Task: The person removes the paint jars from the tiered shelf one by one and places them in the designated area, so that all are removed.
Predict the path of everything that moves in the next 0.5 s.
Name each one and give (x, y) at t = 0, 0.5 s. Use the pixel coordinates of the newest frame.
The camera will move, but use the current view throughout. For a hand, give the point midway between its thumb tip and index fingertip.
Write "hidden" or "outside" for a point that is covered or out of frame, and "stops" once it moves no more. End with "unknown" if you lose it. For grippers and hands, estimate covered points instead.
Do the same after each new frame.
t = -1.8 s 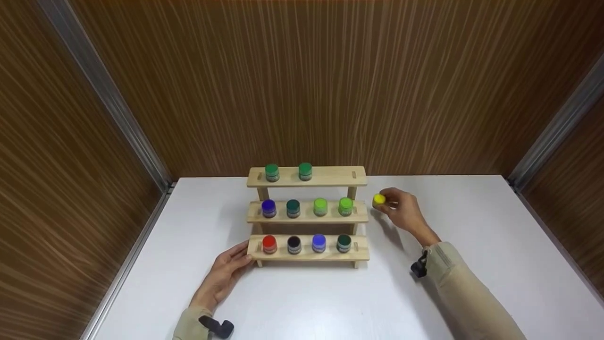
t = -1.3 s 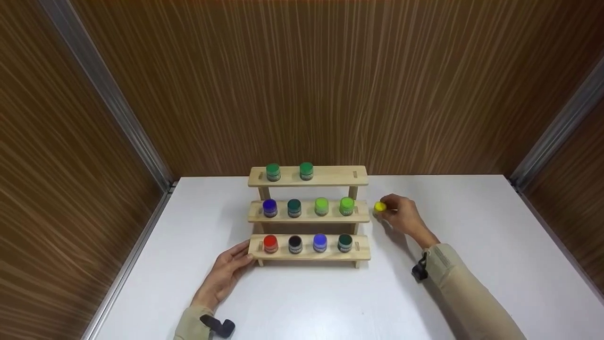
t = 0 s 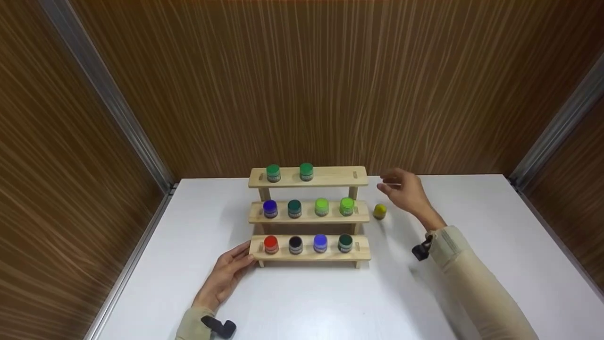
right hand: (385, 179) (371, 163)

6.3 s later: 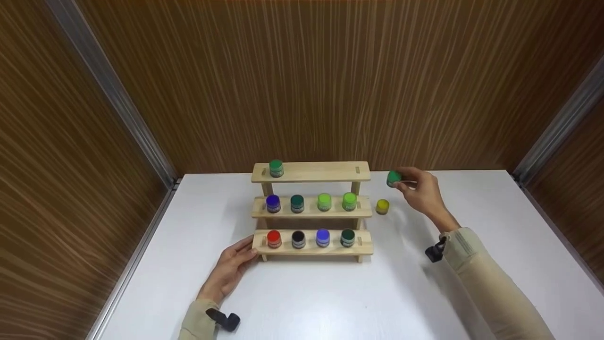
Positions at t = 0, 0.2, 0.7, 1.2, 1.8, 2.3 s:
green paint jar: (394, 178) (396, 183) (400, 194) (401, 203) stops
right hand: (400, 176) (403, 179) (407, 190) (409, 197) (406, 202) (407, 203)

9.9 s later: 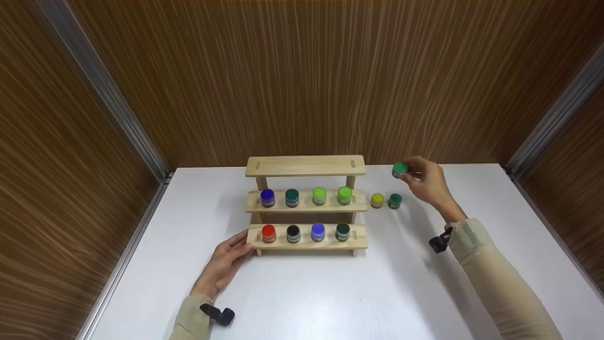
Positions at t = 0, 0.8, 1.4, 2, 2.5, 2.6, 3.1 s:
green paint jar: (399, 170) (411, 191) (412, 200) stops
right hand: (405, 168) (420, 188) (418, 197) (418, 182) (389, 173) (384, 174) (361, 184)

